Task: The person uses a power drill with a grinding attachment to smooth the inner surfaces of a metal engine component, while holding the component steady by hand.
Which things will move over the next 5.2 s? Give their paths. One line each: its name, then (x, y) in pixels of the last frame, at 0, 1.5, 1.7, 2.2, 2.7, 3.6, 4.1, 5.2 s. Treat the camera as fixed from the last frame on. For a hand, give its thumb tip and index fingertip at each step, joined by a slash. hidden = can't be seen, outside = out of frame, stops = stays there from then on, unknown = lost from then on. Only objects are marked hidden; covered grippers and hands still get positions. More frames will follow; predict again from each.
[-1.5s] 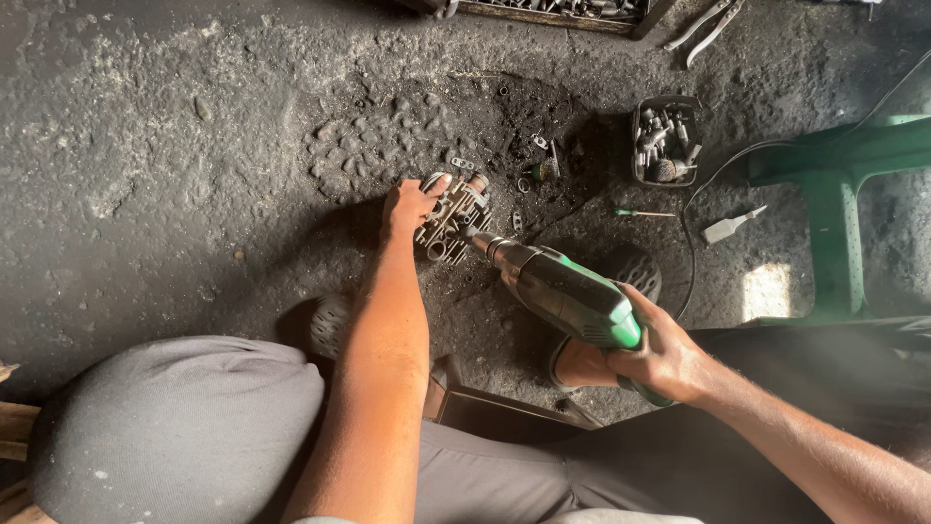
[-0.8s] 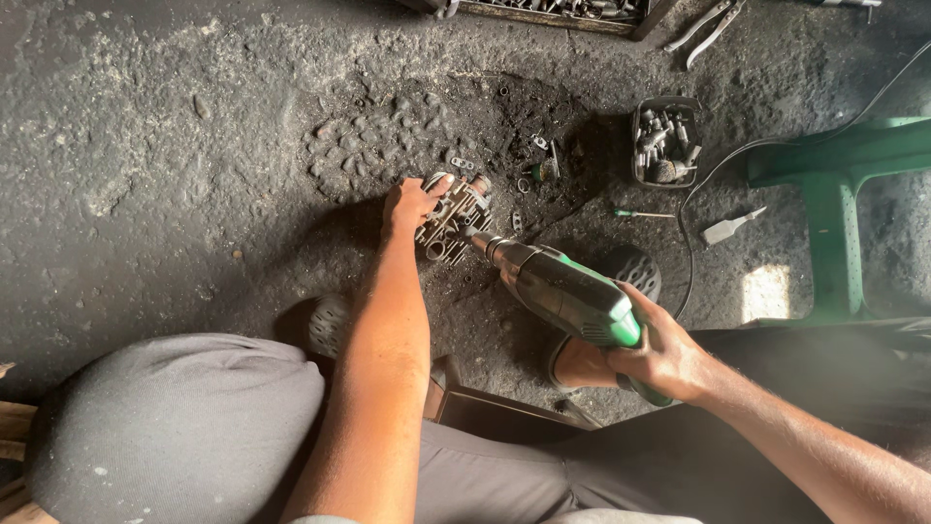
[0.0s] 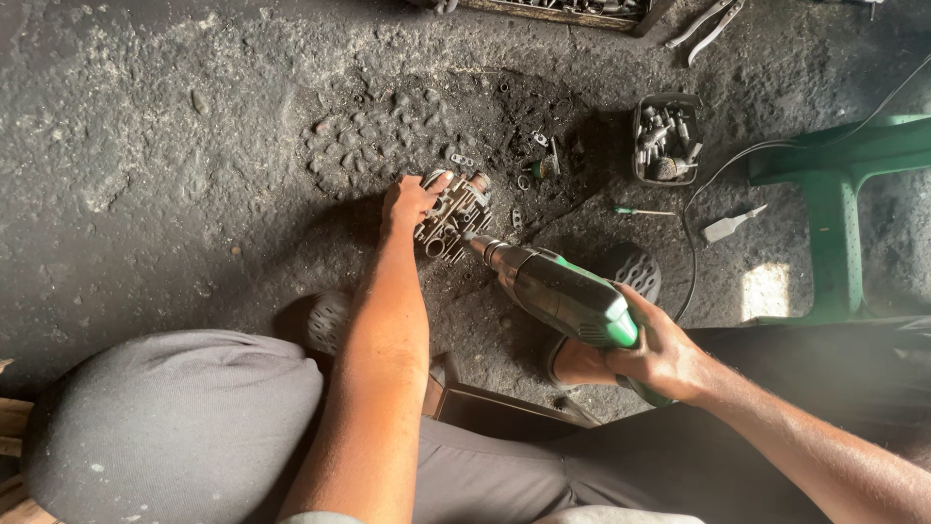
left hand: (437, 194)/(433, 196) (446, 179)/(431, 202) (446, 180)/(431, 201) (450, 181)/(432, 205) (443, 193)/(433, 200) (450, 182)/(432, 203) stops

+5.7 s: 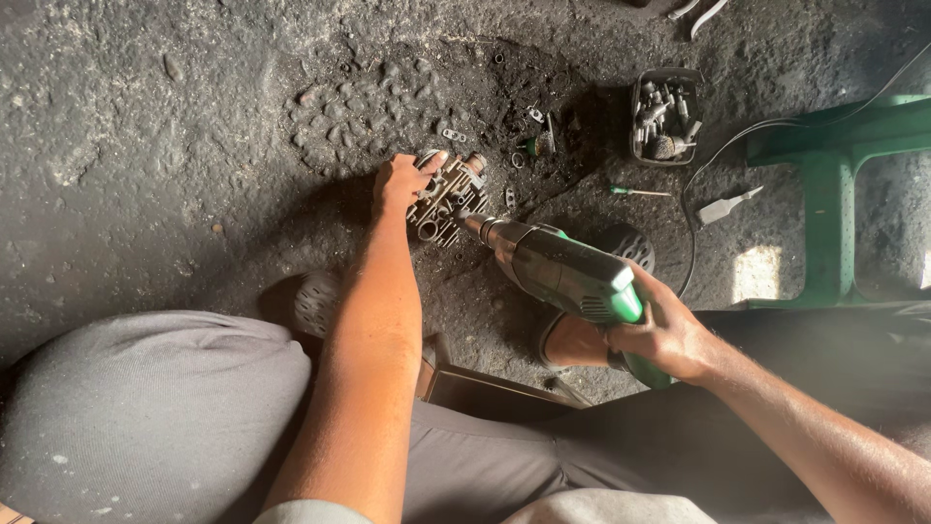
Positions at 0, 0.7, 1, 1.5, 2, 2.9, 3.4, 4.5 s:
green corded power drill: (569, 275) (567, 277) (567, 274) (564, 276) (555, 282) (590, 288) (654, 307) (646, 292)
left hand: (435, 169)/(426, 180) (438, 165)/(425, 181) (438, 164)/(426, 181) (437, 165)/(423, 182) (440, 160)/(420, 182) (445, 165)/(426, 182) (437, 156)/(423, 158) (435, 225)/(417, 187)
right hand: (614, 341)/(597, 268) (612, 341)/(591, 269) (612, 340)/(593, 267) (610, 340)/(589, 270) (606, 347)/(584, 273) (665, 336)/(617, 258) (722, 326)/(633, 290) (709, 319)/(620, 280)

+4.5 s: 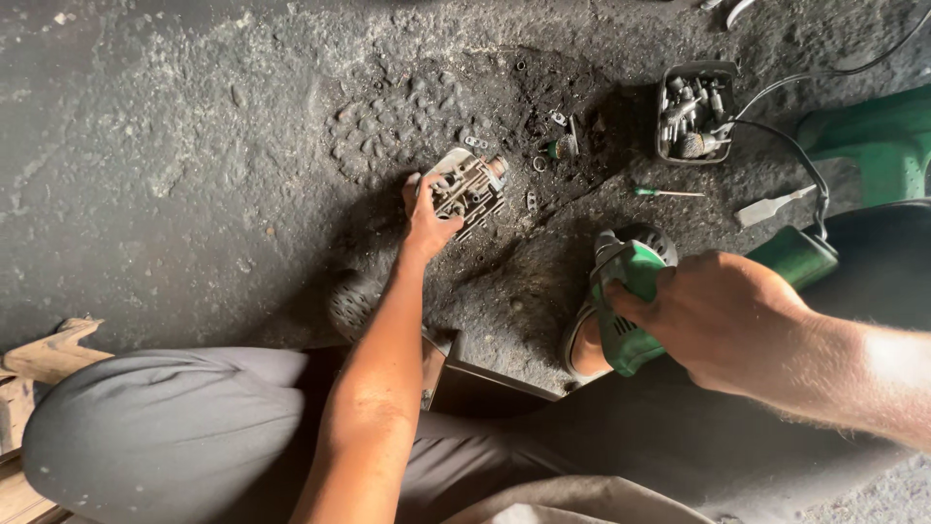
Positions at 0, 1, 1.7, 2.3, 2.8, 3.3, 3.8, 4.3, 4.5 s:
green corded power drill: (640, 303) (637, 295) (633, 296) (629, 293) (621, 291) (622, 291) (621, 305) (617, 311) (599, 317)
finned metal engine cylinder head: (464, 191) (461, 192) (473, 202) (474, 199) (481, 201) (479, 204) (475, 190) (472, 184) (472, 180)
left hand: (460, 220)/(444, 183) (466, 228)/(447, 194) (480, 231)/(461, 199) (473, 232)/(453, 186) (467, 231)/(457, 185) (463, 234)/(455, 185) (443, 204)/(467, 162) (454, 207)/(465, 155) (453, 204)/(465, 156)
right hand: (703, 337)/(616, 288) (702, 333)/(620, 282) (695, 330)/(620, 284) (696, 325)/(618, 280) (689, 315)/(609, 272) (689, 319)/(612, 272) (694, 332)/(607, 283) (688, 338)/(604, 292) (661, 337)/(585, 308)

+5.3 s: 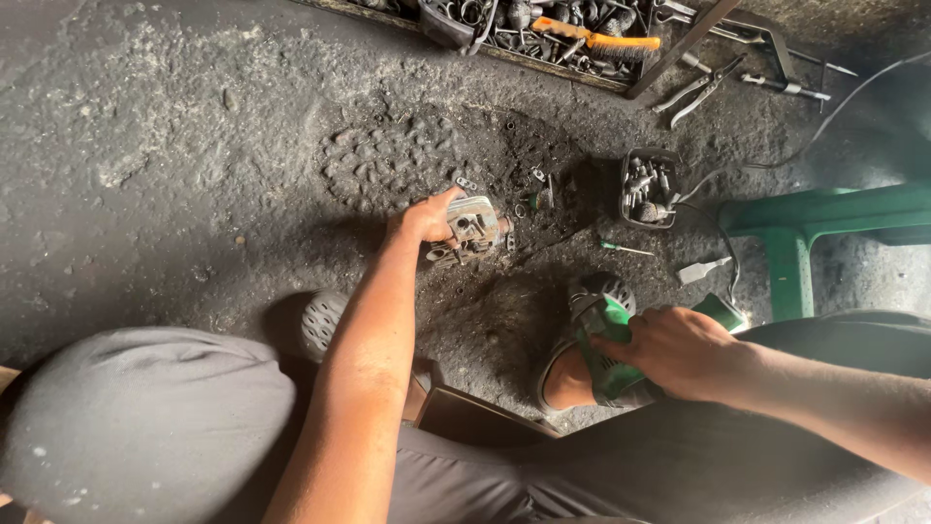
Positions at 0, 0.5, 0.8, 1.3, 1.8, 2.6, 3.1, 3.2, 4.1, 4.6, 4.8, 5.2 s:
green corded power drill: (611, 346) (618, 350) (656, 398) (661, 382) (603, 393) (525, 404) stops
finned metal engine cylinder head: (470, 226) (473, 226) (476, 226) (473, 226) (468, 227) (461, 276) (457, 287) stops
left hand: (453, 245)/(465, 203) (450, 243)/(467, 204) (457, 247)/(469, 204) (484, 213)/(449, 208) (481, 211)/(447, 212) (478, 257)/(452, 252) (471, 263)/(446, 275) (472, 265)/(448, 275) (469, 264)/(441, 267) stops
right hand: (653, 361)/(595, 338) (685, 376)/(600, 353) (723, 433)/(613, 387) (756, 424)/(649, 348) (675, 432)/(599, 386) (576, 430)/(542, 372) (571, 428)/(535, 372) (571, 429)/(536, 373) (574, 438)/(531, 382) (578, 442)/(533, 382) stops

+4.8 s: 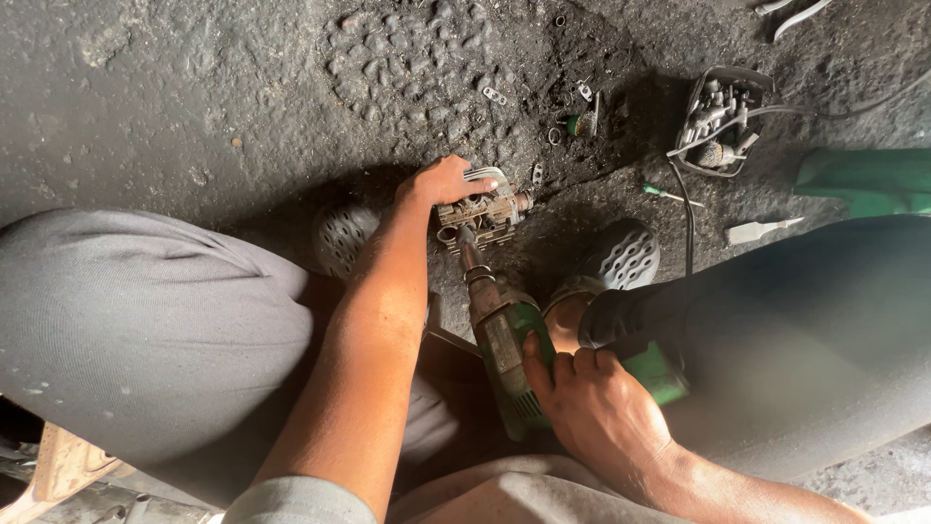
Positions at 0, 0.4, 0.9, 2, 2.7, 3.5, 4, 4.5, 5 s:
right hand: (571, 402)/(535, 332) (574, 404)/(534, 333) (571, 401)/(534, 331) (569, 395)/(533, 329) (568, 397)/(532, 331) (567, 394)/(531, 328) (577, 402)/(540, 335) (564, 424)/(534, 334) (574, 399)/(530, 333)

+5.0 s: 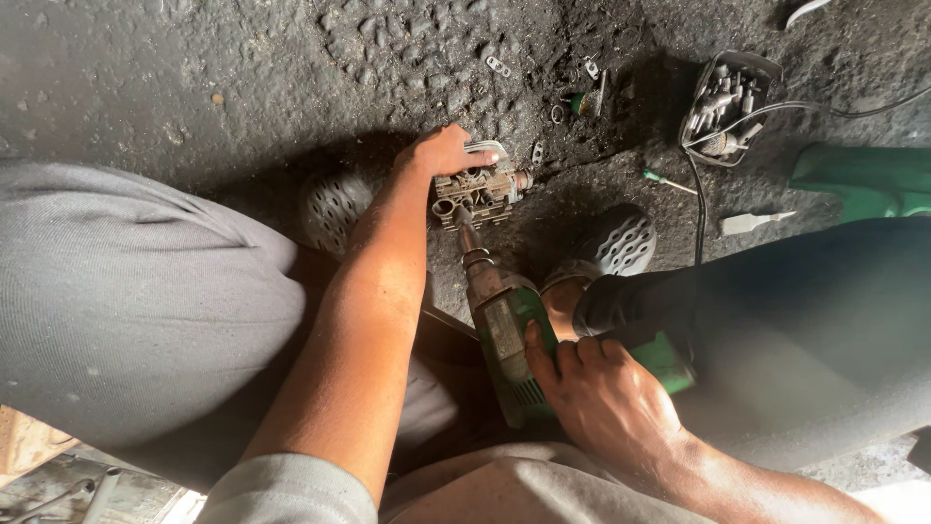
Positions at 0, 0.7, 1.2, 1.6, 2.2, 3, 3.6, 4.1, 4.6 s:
right hand: (577, 391)/(535, 322) (574, 394)/(533, 321) (577, 396)/(534, 320) (576, 398)/(536, 325) (573, 400)/(538, 326) (559, 416)/(546, 327) (572, 397)/(536, 331) stops

